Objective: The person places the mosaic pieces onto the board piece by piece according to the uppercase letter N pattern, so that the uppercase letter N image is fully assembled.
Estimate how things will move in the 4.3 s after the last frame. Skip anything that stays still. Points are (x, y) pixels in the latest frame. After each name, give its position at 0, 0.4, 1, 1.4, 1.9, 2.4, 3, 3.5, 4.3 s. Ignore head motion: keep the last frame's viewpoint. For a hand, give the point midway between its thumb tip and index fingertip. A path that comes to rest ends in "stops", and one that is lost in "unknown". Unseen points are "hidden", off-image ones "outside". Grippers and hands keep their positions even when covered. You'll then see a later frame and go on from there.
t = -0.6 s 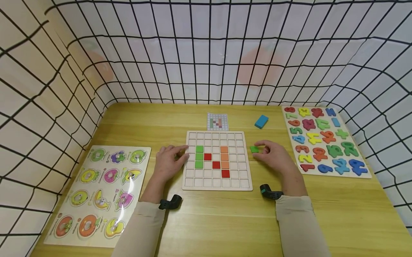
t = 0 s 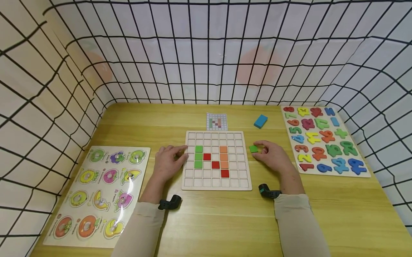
green square mosaic tile: (254, 149) (254, 149) (252, 150) (253, 150) (250, 148) (237, 151) (216, 165) (202, 171) (198, 173)
right hand: (255, 149) (255, 149) (255, 151) (256, 151) (253, 149) (240, 153) (219, 167) (204, 173) (201, 174)

